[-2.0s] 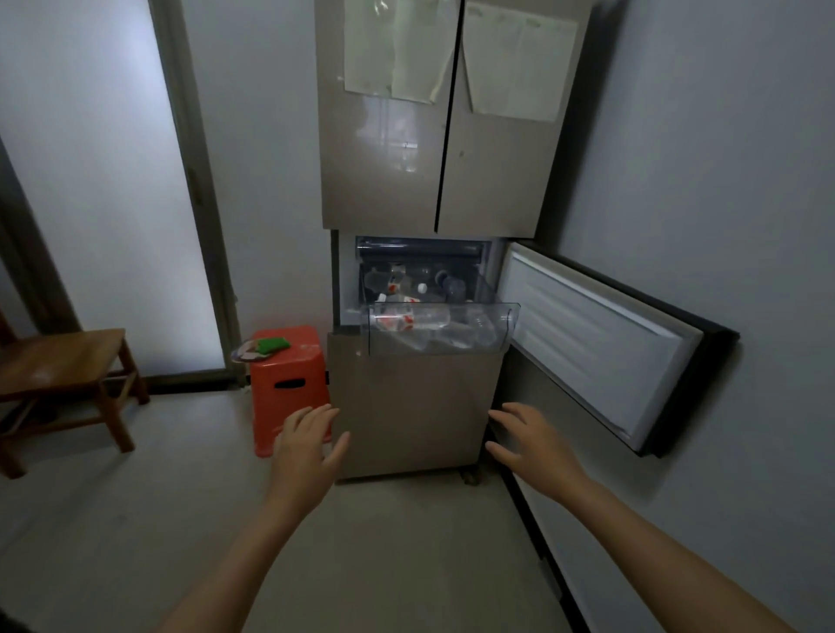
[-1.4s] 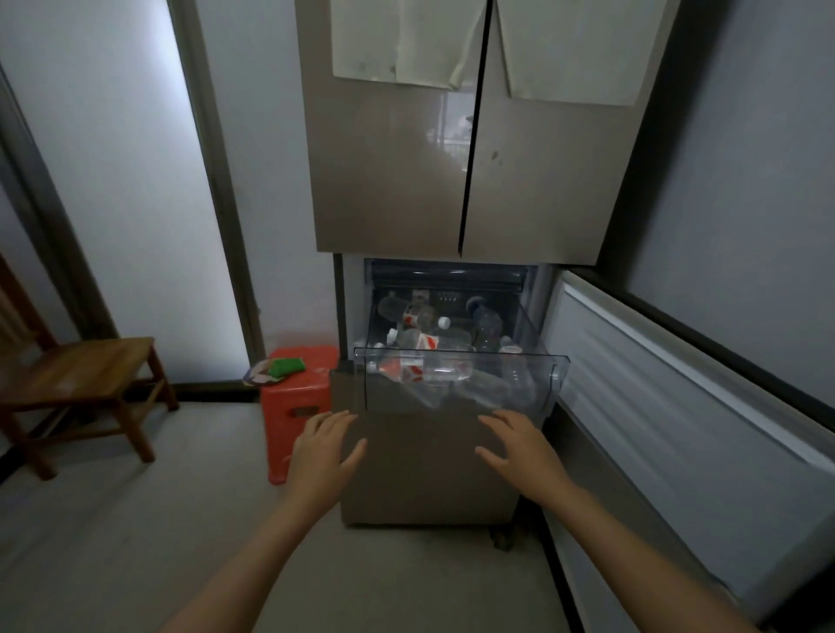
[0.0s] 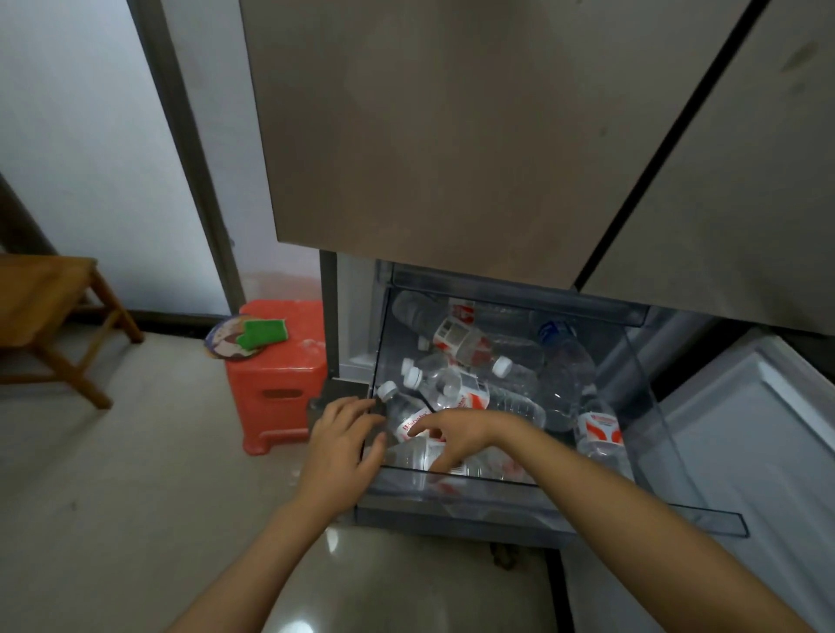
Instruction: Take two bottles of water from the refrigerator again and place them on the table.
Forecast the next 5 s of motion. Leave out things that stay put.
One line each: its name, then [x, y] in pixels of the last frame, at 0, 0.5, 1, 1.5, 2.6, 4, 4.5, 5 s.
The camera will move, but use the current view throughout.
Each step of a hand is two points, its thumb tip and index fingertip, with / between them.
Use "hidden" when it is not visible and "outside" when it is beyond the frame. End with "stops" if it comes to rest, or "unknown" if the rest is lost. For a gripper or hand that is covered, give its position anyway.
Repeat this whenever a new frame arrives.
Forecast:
clear water bottle with white cap and red label: [441, 457] [445, 442] [573, 417] [584, 428] [588, 431] [394, 351] [217, 486] [265, 590]
clear water bottle with white cap and red label: [467, 393] [467, 393] [478, 402] [478, 402] [520, 401] [195, 430] outside outside
left hand: [381, 431]/[379, 427] [380, 428]/[372, 426] [450, 390]/[430, 359] [432, 407]/[431, 381] [551, 404]/[513, 357] [172, 377]/[51, 362] outside outside
right hand: [422, 474]/[405, 428] [442, 458]/[434, 420] [566, 417]/[599, 376] [570, 437]/[614, 391] [578, 443]/[624, 398] [394, 392]/[399, 282] [194, 533]/[177, 425] outside/[191, 551]

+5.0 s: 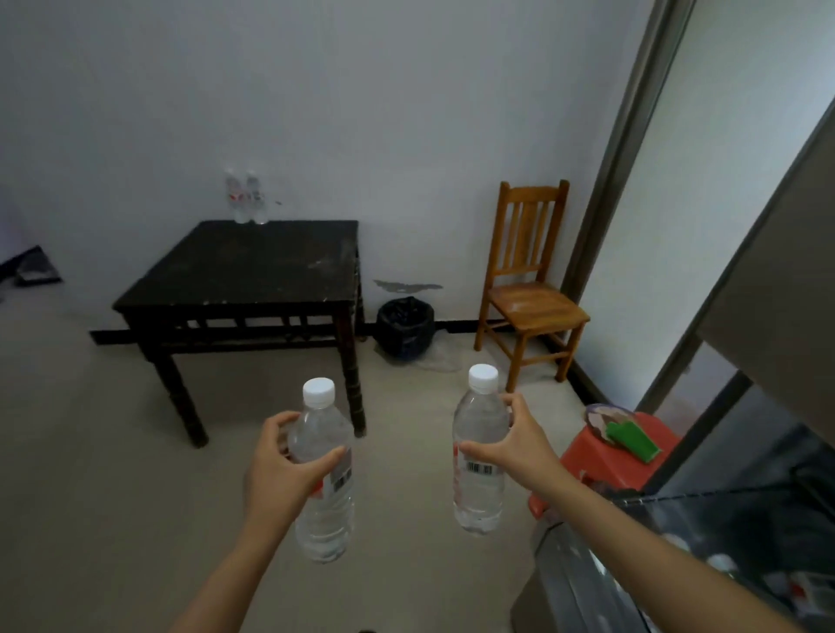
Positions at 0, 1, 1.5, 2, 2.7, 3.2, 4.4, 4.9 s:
clear water bottle with white cap and red label: [480, 452] [46, 557] outside outside outside outside outside [71, 218]
clear water bottle with white cap and red label: [322, 471] outside outside outside outside outside outside [20, 208]
left hand: [343, 452]/[303, 417] outside outside outside outside outside outside [31, 207]/[24, 195]
right hand: [455, 445]/[485, 400] outside/[59, 491] outside outside outside outside outside [58, 217]/[90, 208]

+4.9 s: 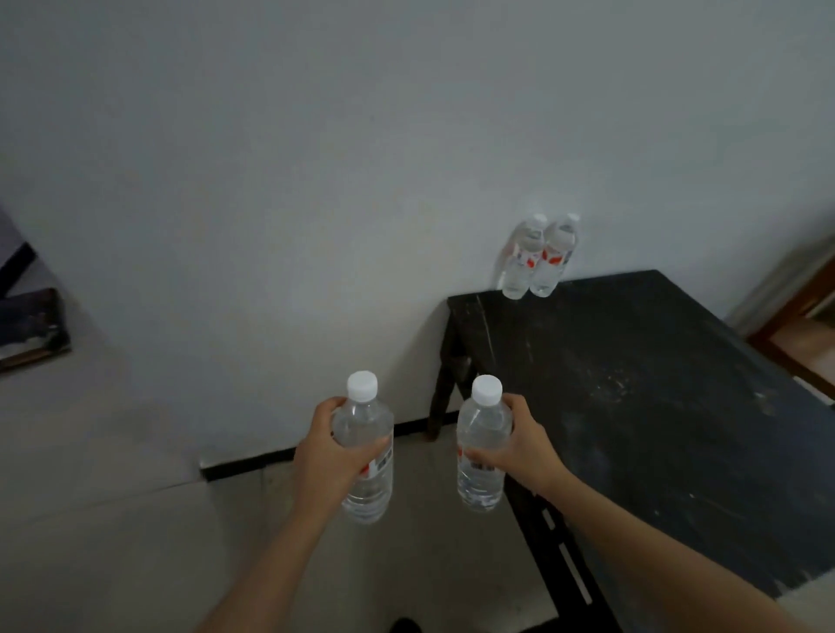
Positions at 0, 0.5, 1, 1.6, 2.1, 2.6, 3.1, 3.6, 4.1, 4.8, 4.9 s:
clear water bottle with white cap and red label: [483, 444] [533, 367] [578, 339] [653, 345] [659, 315] [646, 272] [618, 250] [611, 254] [604, 253] stops
clear water bottle with white cap and red label: [365, 448] [436, 354] [496, 302] [568, 311] [589, 284] [592, 267] [583, 253] [583, 264] [579, 260] stops
left hand: [389, 437]/[350, 401] [462, 333]/[437, 304] [515, 284]/[507, 258] [596, 293]/[583, 272] [617, 268]/[603, 252] [612, 253]/[603, 233] [604, 235]/[603, 207] [603, 226]/[604, 223] [600, 222]/[596, 221] [598, 232]/[598, 225] [599, 237]/[599, 231]
right hand: [461, 451]/[490, 396] [517, 364]/[548, 333] [561, 327]/[603, 313] [634, 334]/[678, 321] [645, 300]/[682, 296] [637, 257]/[670, 256] [609, 241]/[637, 237] [602, 248]/[627, 239] [598, 246]/[618, 237] [619, 264]/[645, 254] [622, 268]/[646, 259]

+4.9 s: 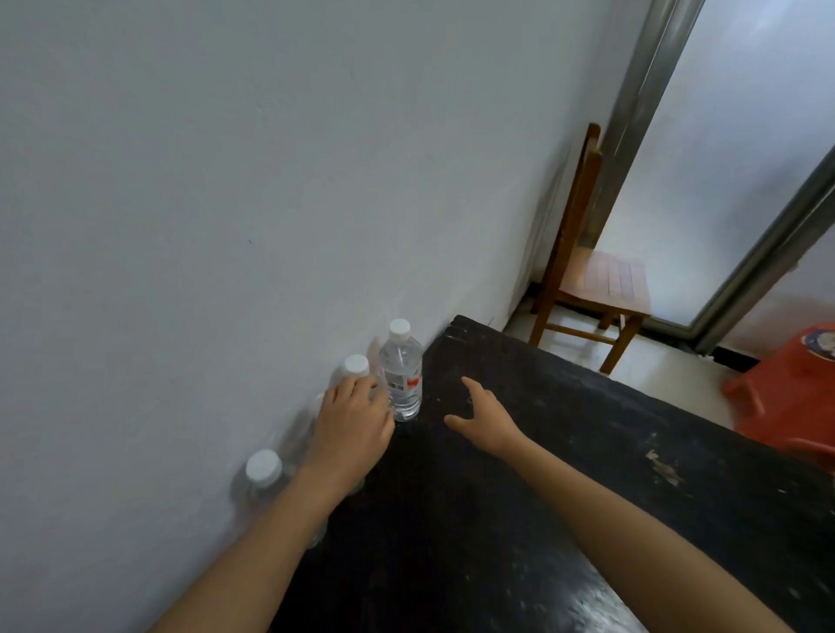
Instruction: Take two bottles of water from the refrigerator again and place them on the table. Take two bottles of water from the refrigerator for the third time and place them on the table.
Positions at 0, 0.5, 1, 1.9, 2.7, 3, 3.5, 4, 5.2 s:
left hand: [387, 414]/[380, 395] [406, 513]/[396, 451] [340, 572]/[321, 493] outside unknown
right hand: [443, 416]/[461, 372] [479, 505]/[494, 446] [470, 558]/[490, 480] outside unknown

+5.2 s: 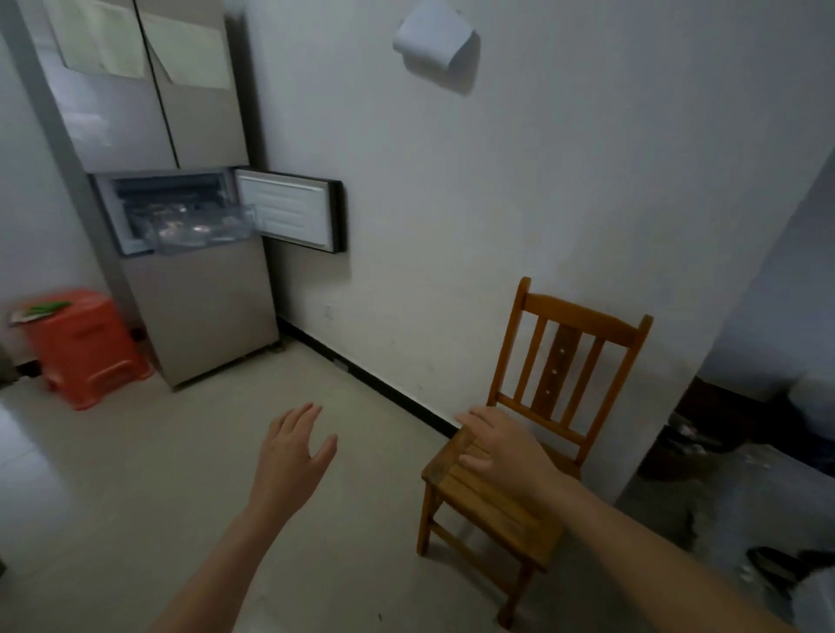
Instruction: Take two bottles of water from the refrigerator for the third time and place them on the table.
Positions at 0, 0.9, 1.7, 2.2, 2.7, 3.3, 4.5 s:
left hand: [330, 436]/[314, 404] [246, 333]/[223, 319] [214, 256]/[199, 246] [189, 242]/[177, 234] [164, 226]/[153, 220] [170, 211]/[159, 206] [155, 221]/[147, 219]
right hand: [453, 447]/[450, 404] [341, 318]/[331, 297] [286, 249]/[281, 234] [253, 237]/[247, 225] [222, 220]/[218, 210] [211, 210]/[206, 202] [177, 213]/[173, 208]

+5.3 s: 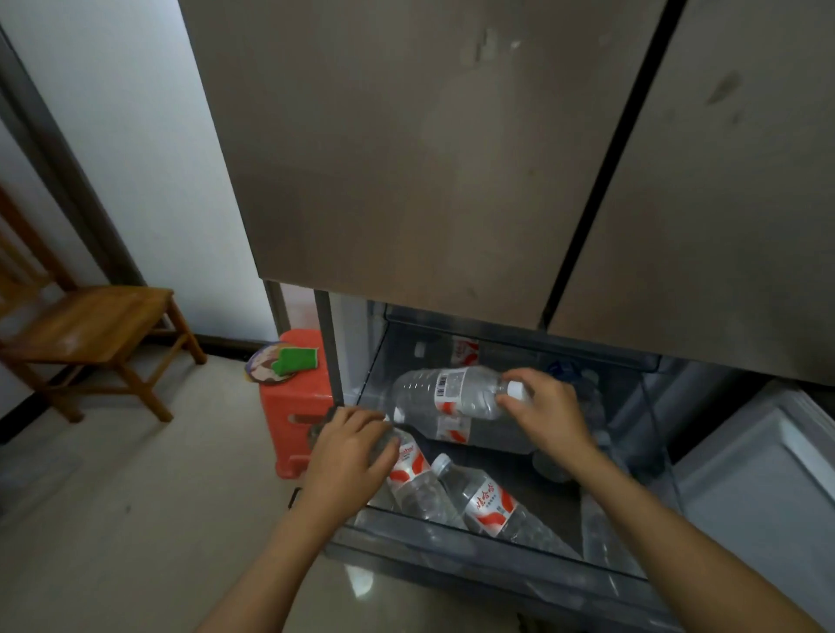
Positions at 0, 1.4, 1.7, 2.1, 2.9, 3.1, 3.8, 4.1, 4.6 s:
clear water bottle with white cap and red label: [453, 393] [546, 459] [546, 458] [544, 458] [544, 459] [541, 458] [501, 407] [495, 402] [462, 388]
clear water bottle with white cap and red label: [414, 472] hidden [412, 461] [419, 437] [425, 445] [426, 443] [401, 419] [380, 426] [279, 474]
right hand: [499, 396]/[500, 374] [523, 450]/[572, 395] [518, 461]/[567, 409] [516, 459]/[567, 410] [518, 466]/[564, 415] [516, 465]/[557, 415] [480, 429]/[506, 364] [481, 430]/[506, 359] [451, 434]/[482, 347]

